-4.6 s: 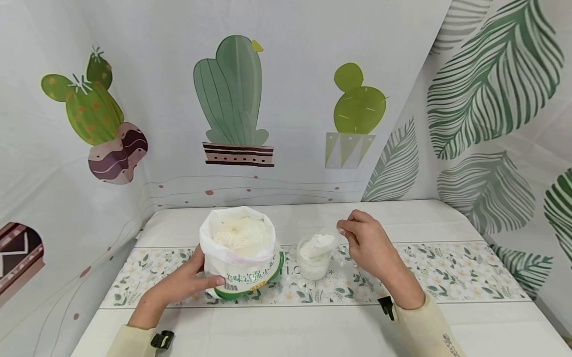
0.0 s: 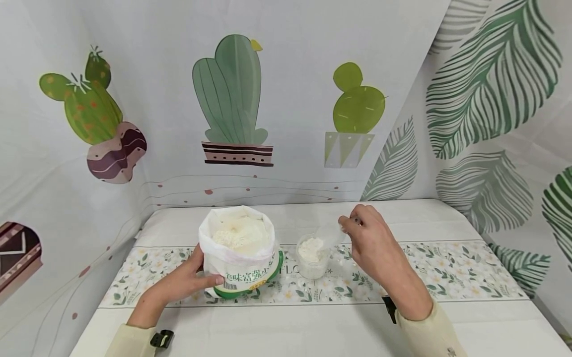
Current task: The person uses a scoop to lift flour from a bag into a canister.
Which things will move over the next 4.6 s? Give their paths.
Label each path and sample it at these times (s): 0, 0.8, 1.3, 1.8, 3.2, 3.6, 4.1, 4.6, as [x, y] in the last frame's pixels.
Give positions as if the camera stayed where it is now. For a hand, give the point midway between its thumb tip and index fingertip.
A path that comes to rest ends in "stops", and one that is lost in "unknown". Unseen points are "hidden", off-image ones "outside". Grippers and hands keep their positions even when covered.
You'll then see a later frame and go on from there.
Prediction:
clear plastic scoop: [329, 237] [330, 236] [330, 238] [341, 234] [357, 246] [357, 249] [354, 256] [353, 260]
right hand: [346, 224] [347, 230] [348, 237] [363, 239] [370, 248] [369, 254] [367, 268] [367, 279]

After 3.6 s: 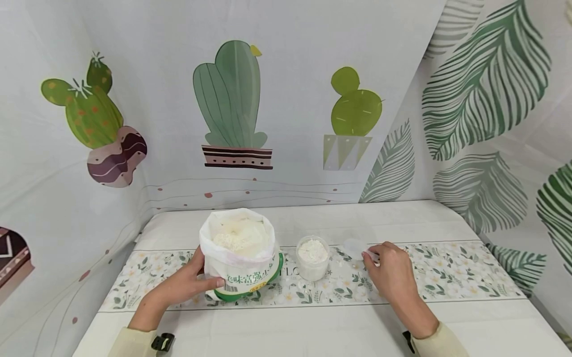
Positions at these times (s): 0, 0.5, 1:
clear plastic scoop: [357, 250] [353, 257] [352, 261]
right hand: [368, 254] [367, 269] [367, 280]

